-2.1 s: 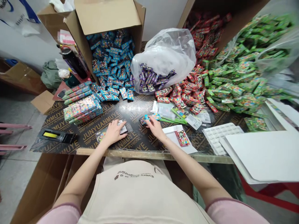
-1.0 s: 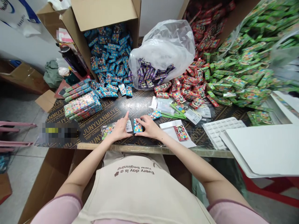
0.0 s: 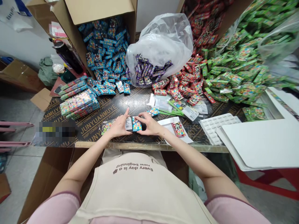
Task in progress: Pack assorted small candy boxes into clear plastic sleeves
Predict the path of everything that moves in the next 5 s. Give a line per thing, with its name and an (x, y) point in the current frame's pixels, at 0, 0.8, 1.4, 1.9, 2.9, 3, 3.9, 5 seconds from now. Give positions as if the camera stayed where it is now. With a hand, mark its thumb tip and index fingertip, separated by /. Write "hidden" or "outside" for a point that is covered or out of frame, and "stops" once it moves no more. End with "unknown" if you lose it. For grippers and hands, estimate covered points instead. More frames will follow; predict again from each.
clear plastic sleeve with printed header: (117, 126) (122, 124) (122, 121) (116, 120) (108, 127) (108, 127) (117, 123) (118, 128)
purple candy box: hidden hidden hidden (136, 109) (132, 113) (131, 116) (133, 120) hidden
left hand: (131, 132)/(128, 107) (134, 132)/(131, 108) (135, 129)/(137, 113) (128, 127)/(128, 114) (124, 127)/(118, 111) (123, 129)/(118, 113) (127, 129)/(127, 114) (138, 114)/(138, 116)
right hand: (138, 131)/(134, 118) (137, 131)/(135, 112) (144, 88)/(150, 80) (142, 109)/(138, 103) (130, 116)/(135, 106) (131, 119)/(131, 108) (133, 131)/(131, 113) (142, 109)/(140, 105)

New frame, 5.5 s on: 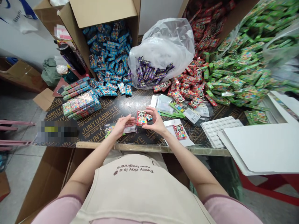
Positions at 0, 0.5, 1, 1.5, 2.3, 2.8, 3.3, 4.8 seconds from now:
clear plastic sleeve with printed header: (120, 129) (120, 129) (122, 127) (122, 125) (123, 128) (121, 126) (130, 125) (124, 131)
red candy box: (143, 118) (138, 124) (141, 127) (143, 120) (143, 118) (138, 123) hidden hidden
left hand: (134, 115)/(137, 120) (139, 125)/(136, 119) (128, 135)/(129, 116) (127, 133)/(126, 113) (129, 135)/(125, 113) (127, 133)/(124, 111) (133, 131)/(129, 110) (147, 122)/(146, 125)
right hand: (141, 127)/(144, 108) (139, 131)/(139, 115) (142, 135)/(142, 119) (142, 128)/(142, 115) (139, 131)/(136, 130) (141, 129)/(137, 117) (145, 124)/(145, 112) (144, 129)/(146, 111)

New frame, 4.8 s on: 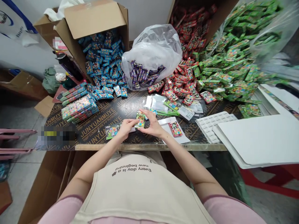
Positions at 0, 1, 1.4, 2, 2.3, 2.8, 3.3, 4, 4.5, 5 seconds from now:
clear plastic sleeve with printed header: (119, 131) (125, 123) (132, 122) (132, 128) (132, 129) (134, 130) (137, 131) stops
green candy box: (141, 119) (137, 119) (131, 110) hidden hidden hidden hidden hidden hidden hidden
left hand: (140, 120)/(140, 124) (131, 132)/(127, 112) (126, 114)/(130, 114) (130, 113)/(130, 112) (133, 114)/(131, 112) (134, 118)/(132, 119) (137, 119)/(139, 120) stops
right hand: (138, 128)/(138, 110) (137, 125)/(140, 110) (135, 105)/(139, 103) (139, 112)/(140, 111) (139, 113)/(139, 113) (138, 115)/(139, 117) (170, 117)/(169, 117) (169, 121)/(168, 121) (171, 123)/(168, 122) (171, 123)/(171, 123)

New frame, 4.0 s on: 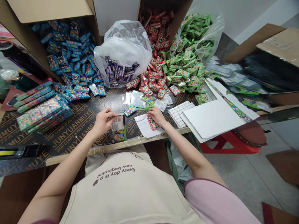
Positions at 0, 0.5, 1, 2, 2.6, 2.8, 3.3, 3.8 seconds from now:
clear plastic sleeve with printed header: (118, 128) (119, 128) (118, 128) (117, 128) (112, 129) (111, 129) (112, 130) (106, 109)
left hand: (116, 116)/(119, 116) (117, 116)/(119, 116) (117, 116)/(119, 116) (117, 116)/(118, 116) (113, 118)/(112, 118) (112, 118)/(111, 118) (116, 118)/(113, 117) (95, 113)/(89, 107)
right hand: (148, 114)/(147, 115) (150, 116)/(147, 116) (150, 116)/(149, 116) (150, 116)/(148, 119) (110, 115)/(114, 116) (111, 115)/(114, 116) (114, 113)/(117, 108) (121, 113)/(123, 113)

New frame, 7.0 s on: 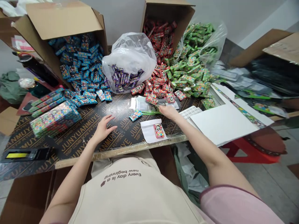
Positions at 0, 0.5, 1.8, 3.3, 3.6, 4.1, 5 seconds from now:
clear plastic sleeve with printed header: (161, 107) (115, 129) (115, 127) (123, 132) (123, 133) (121, 133) (97, 134)
blue candy box: (135, 116) (135, 116) (135, 116) (135, 116) (135, 116) (135, 116) (119, 122)
left hand: (116, 126)/(115, 118) (114, 119)/(123, 118) (110, 117)/(106, 126) (121, 125)/(121, 123) (121, 123)/(121, 122) (116, 126)/(118, 124) (117, 120)/(112, 115)
right hand: (159, 108)/(160, 107) (120, 120)/(118, 119) (117, 130)/(117, 126) (129, 120)/(127, 119) (127, 120)/(126, 120) (122, 123)/(117, 120) (119, 130)/(121, 118)

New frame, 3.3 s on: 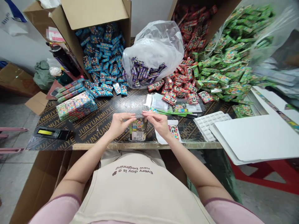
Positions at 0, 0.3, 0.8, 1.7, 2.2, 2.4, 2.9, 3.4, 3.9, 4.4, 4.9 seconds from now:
clear plastic sleeve with printed header: (138, 128) (139, 129) (137, 129) (111, 125) (111, 125) (113, 126) (117, 124) (120, 124) (121, 124) (121, 117) (119, 122)
blue candy box: (151, 113) (151, 113) (151, 113) (134, 117) (136, 123) (137, 122) (134, 124) hidden hidden hidden hidden
purple candy box: hidden hidden hidden hidden hidden hidden hidden hidden (153, 78) (143, 91) (143, 91)
left hand: (137, 121)/(137, 119) (137, 118)/(137, 118) (132, 121)/(134, 119) (132, 115)/(127, 110) (129, 123)/(126, 112) (122, 134)/(124, 116) (123, 132)/(123, 111) (127, 131)/(129, 114) (129, 131)/(135, 122) (129, 122)/(125, 106) (130, 125)/(130, 108)
right hand: (145, 116)/(143, 116) (144, 116)/(143, 117) (139, 119)/(133, 115) (132, 125)/(136, 113) (136, 130)/(134, 116) (137, 128)/(137, 116) (135, 132)/(133, 115) (144, 96)/(147, 89) (148, 83)/(148, 79) (131, 112)/(129, 116) (135, 104)/(140, 97)

